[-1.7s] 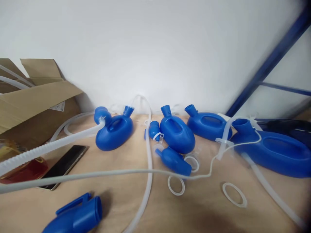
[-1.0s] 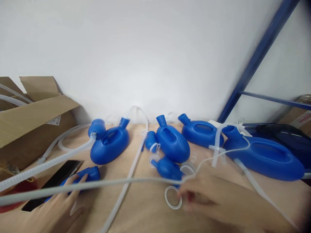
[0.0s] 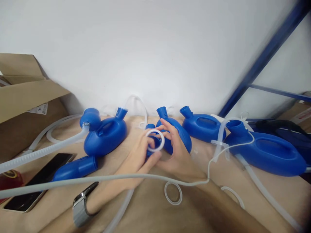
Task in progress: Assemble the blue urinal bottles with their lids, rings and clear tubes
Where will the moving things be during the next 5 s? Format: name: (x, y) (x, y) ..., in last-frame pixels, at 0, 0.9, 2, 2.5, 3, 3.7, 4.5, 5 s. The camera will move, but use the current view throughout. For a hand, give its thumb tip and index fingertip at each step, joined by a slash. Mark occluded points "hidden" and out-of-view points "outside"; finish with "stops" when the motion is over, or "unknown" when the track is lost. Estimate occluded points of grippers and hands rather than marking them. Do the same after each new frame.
blue funnel cup with handle: (159, 142) (157, 133) (162, 138) (163, 139) (164, 140) (169, 135) (164, 150) (156, 152)
white plastic ring: (155, 140) (134, 125) (144, 137) (146, 140) (148, 142) (149, 135) (147, 155) (138, 154)
left hand: (157, 149)/(152, 147) (138, 126)/(133, 123) (149, 148)/(149, 126) (150, 154)/(152, 128) (148, 149)/(154, 132) (140, 133)/(152, 135) (145, 149)/(146, 131) (145, 167)/(150, 133)
right hand: (148, 155)/(157, 118) (161, 139)/(163, 125) (165, 139)/(163, 127) (167, 137)/(163, 128) (168, 135)/(162, 130) (170, 142)/(170, 124) (163, 158)/(158, 141) (156, 157)/(155, 140)

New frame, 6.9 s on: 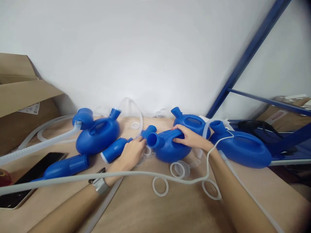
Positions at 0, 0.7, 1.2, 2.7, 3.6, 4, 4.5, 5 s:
small white plastic ring: (146, 150) (144, 140) (143, 136) stops
left hand: (142, 146)/(145, 147) (141, 134)/(147, 131) (150, 140)/(148, 128) (144, 141)/(150, 130) (139, 140)/(151, 132) stops
right hand: (172, 139)/(171, 132) (166, 144)/(167, 134) (164, 146)/(170, 140) (165, 140)/(171, 139) stops

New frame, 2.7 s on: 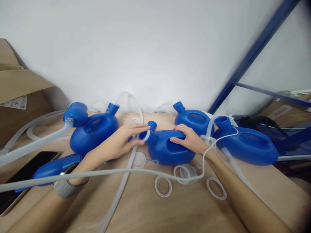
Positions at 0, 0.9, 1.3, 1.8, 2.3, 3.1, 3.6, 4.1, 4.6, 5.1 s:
left hand: (145, 140)/(152, 127) (140, 138)/(152, 128) (138, 138)/(151, 126) (139, 139)/(151, 126) (141, 138)/(152, 127) (151, 136)/(152, 128) (144, 143)/(149, 127) (145, 142)/(147, 131) (150, 141)/(138, 139) (145, 135)/(140, 135)

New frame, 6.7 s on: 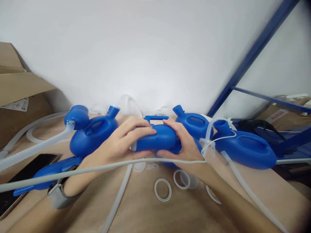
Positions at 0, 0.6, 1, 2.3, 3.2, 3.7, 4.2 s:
blue funnel cup with handle: (155, 138) (179, 124) (172, 130) (166, 134) (169, 139) (171, 140) (171, 141)
white plastic ring: (134, 144) (164, 119) (155, 128) (146, 132) hidden hidden hidden
translucent lid with strap: (139, 164) (139, 164) (142, 164) (144, 131) (148, 139) (151, 144) (149, 141)
right hand: (156, 150)/(160, 124) (179, 128)/(184, 116) (168, 137)/(178, 121) (159, 146)/(172, 123) (166, 143)/(166, 126) (167, 151)/(165, 128) (165, 153)/(167, 127)

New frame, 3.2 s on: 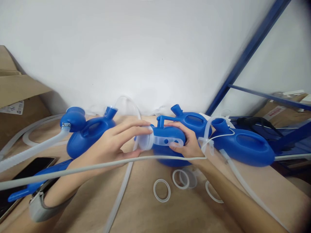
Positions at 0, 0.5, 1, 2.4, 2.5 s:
blue funnel cup with handle: (166, 139) (169, 140) (168, 141) (165, 147) (165, 146)
translucent lid with strap: (145, 139) (148, 145) (146, 142) (142, 146) (142, 146)
left hand: (144, 148)/(154, 135) (142, 153)/(157, 143) (145, 156)/(151, 130) (146, 145)/(143, 150) (146, 148)/(148, 147)
right hand: (164, 143)/(163, 126) (165, 151)/(162, 128) (163, 154)/(164, 127) (163, 162)/(161, 146) (163, 160)/(161, 141)

